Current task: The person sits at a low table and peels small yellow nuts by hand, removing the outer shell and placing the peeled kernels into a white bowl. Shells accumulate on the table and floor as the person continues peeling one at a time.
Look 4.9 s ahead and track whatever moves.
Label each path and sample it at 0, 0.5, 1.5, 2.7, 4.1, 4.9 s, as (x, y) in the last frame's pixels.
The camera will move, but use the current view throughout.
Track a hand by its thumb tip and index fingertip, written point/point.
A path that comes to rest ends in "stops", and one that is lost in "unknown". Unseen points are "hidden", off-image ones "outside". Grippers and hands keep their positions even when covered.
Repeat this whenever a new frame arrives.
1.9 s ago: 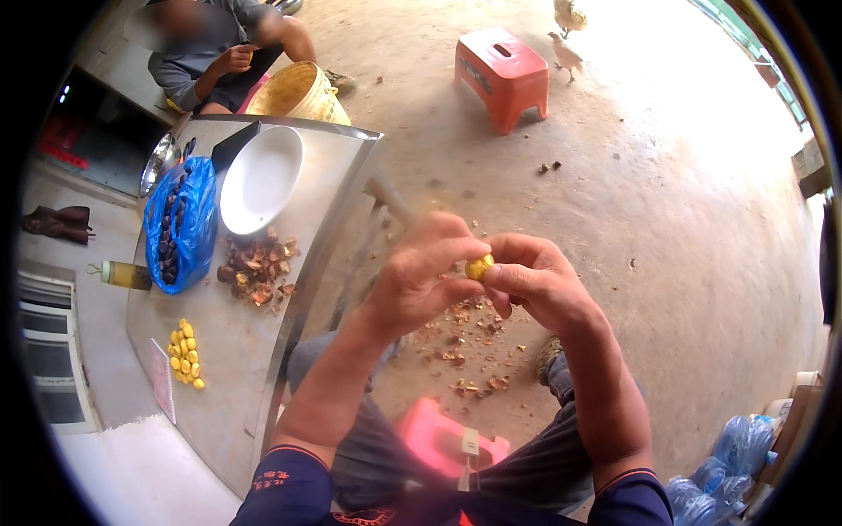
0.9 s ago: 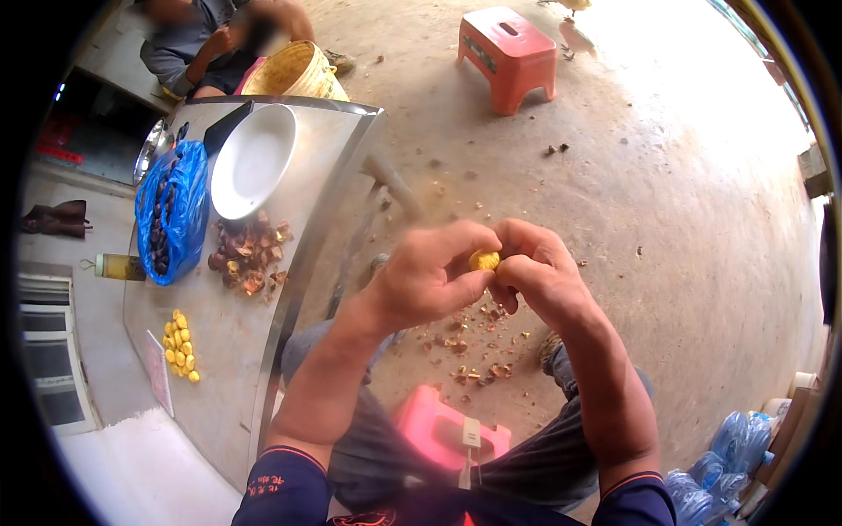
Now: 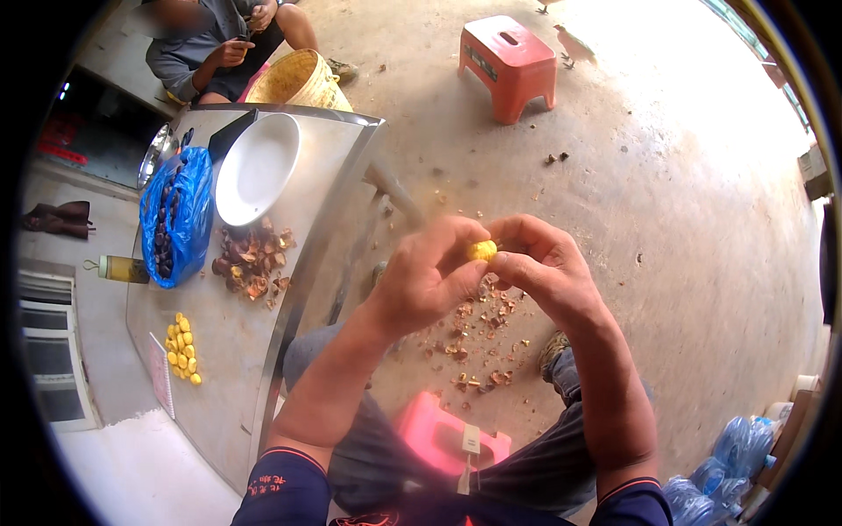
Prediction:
yellow chestnut kernel: (483, 250) (486, 253) hidden (470, 276) (493, 244) (485, 247)
left hand: (480, 265)/(477, 235) (487, 270)/(489, 238) (482, 263)/(492, 244) (498, 286)/(458, 271) (475, 261)/(475, 239) (463, 248)/(465, 243)
right hand: (496, 257)/(485, 242) (491, 256)/(480, 251) (484, 251)/(481, 250) (494, 253)/(483, 261) (495, 255)/(492, 222) (486, 265)/(483, 234)

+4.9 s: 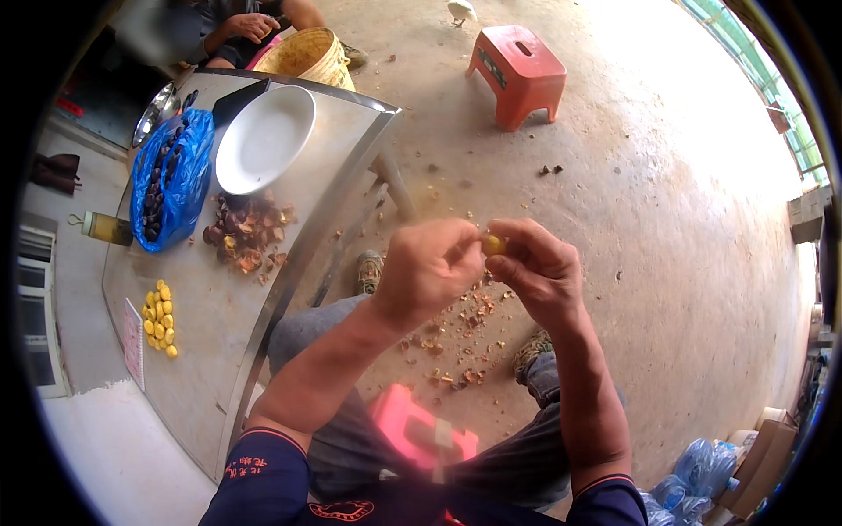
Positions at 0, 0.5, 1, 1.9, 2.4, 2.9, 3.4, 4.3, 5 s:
left hand: (471, 243)/(474, 239) (476, 254)/(460, 258) (473, 255)/(463, 260) (477, 252)/(478, 263) (474, 254)/(479, 266) (477, 251)/(474, 259) (473, 254)/(477, 262) (486, 263)/(486, 236) (491, 259)/(489, 243)
right hand: (490, 261)/(491, 232) (494, 262)/(492, 236) (493, 259)/(490, 238) (496, 260)/(490, 236) (495, 260)/(489, 234) (494, 258)/(488, 238) (498, 256)/(487, 236) (516, 237)/(495, 217) (516, 237)/(489, 222)

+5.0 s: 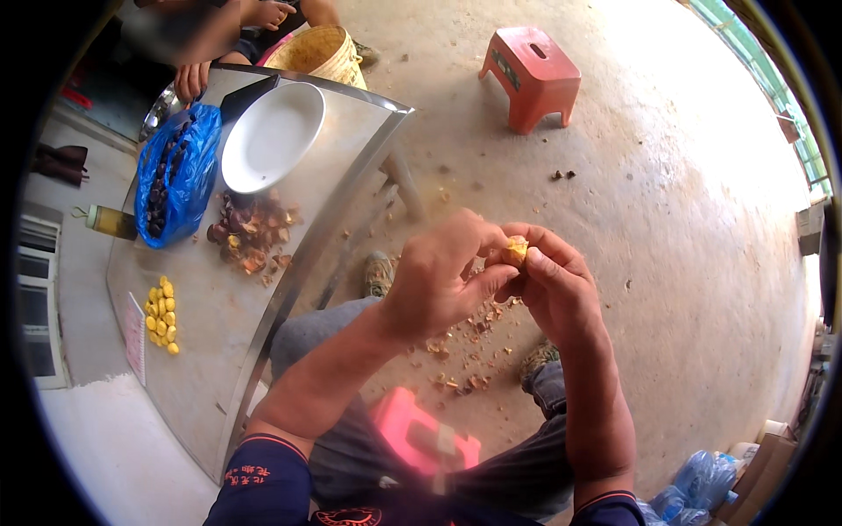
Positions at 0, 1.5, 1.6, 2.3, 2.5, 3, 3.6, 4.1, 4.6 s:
left hand: (503, 269)/(501, 253) (496, 260)/(497, 283) (496, 260)/(497, 283) (486, 265)/(488, 288) (489, 262)/(496, 286) (490, 263)/(497, 284) (496, 259)/(504, 289) (494, 265)/(500, 247) (490, 269)/(496, 260)
right hand: (529, 247)/(501, 230) (510, 266)/(506, 238) (510, 266)/(506, 239) (511, 266)/(505, 244) (511, 269)/(506, 247) (513, 265)/(507, 246) (508, 272)/(504, 234) (517, 271)/(511, 245) (512, 269)/(501, 249)

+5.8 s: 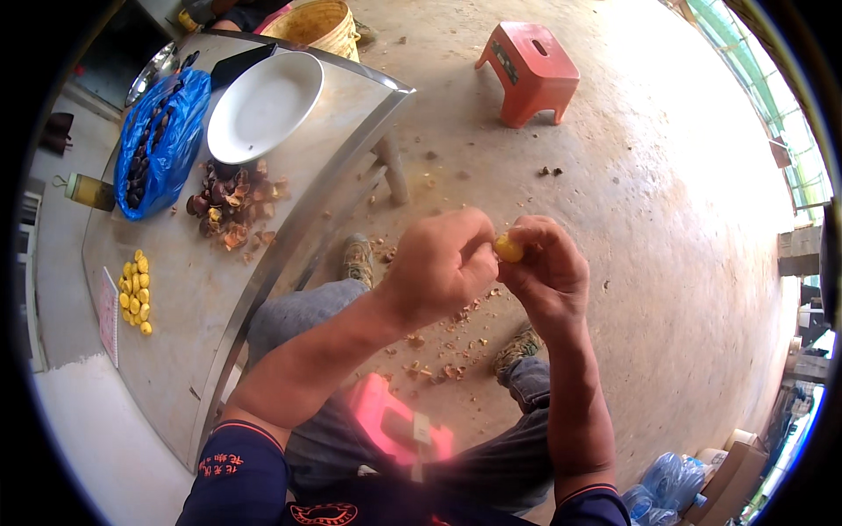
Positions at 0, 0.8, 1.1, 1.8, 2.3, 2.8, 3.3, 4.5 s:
right hand: (501, 264)/(509, 234) (508, 256)/(498, 235) (513, 252)/(501, 233) (511, 259)/(499, 236) stops

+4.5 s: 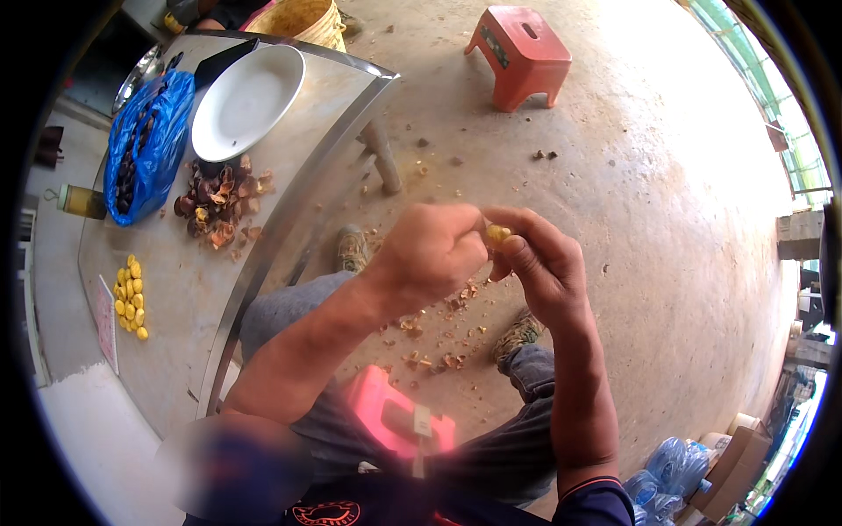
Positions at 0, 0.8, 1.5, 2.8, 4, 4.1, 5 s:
left hand: (472, 238)/(469, 245) (477, 246)/(480, 252) (481, 243)/(468, 244) (477, 245)/(472, 255) (482, 250)/(479, 260) (488, 249)/(487, 261) (486, 249)/(486, 249)
right hand: (502, 245)/(488, 223) (510, 239)/(496, 223) (507, 227)/(484, 223) (510, 231)/(487, 234) (514, 227)/(482, 227) (514, 229)/(484, 224) (502, 248)/(489, 218)

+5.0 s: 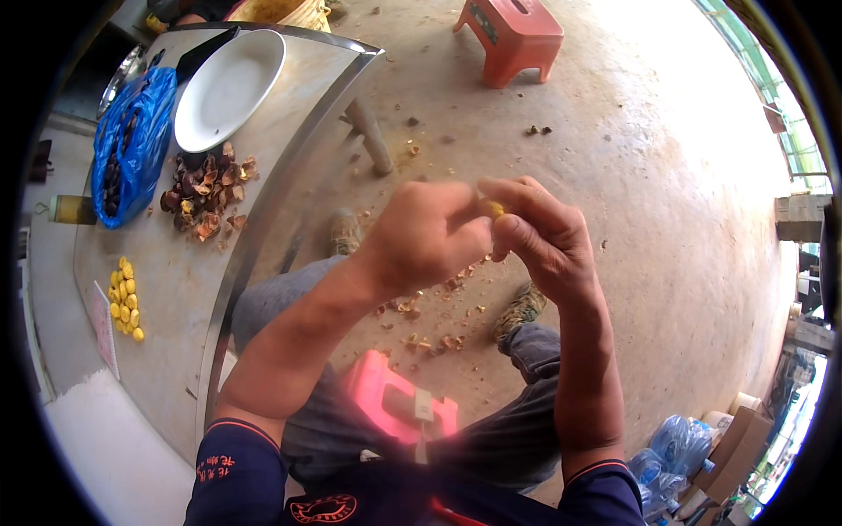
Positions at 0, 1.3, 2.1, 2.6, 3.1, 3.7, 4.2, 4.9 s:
left hand: (479, 224)/(479, 224) (468, 225)/(511, 225) (472, 221)/(489, 219) (480, 223)/(491, 233) (481, 218)/(497, 230) (473, 216)/(482, 230) (480, 219)/(493, 235) (469, 222)/(487, 228)

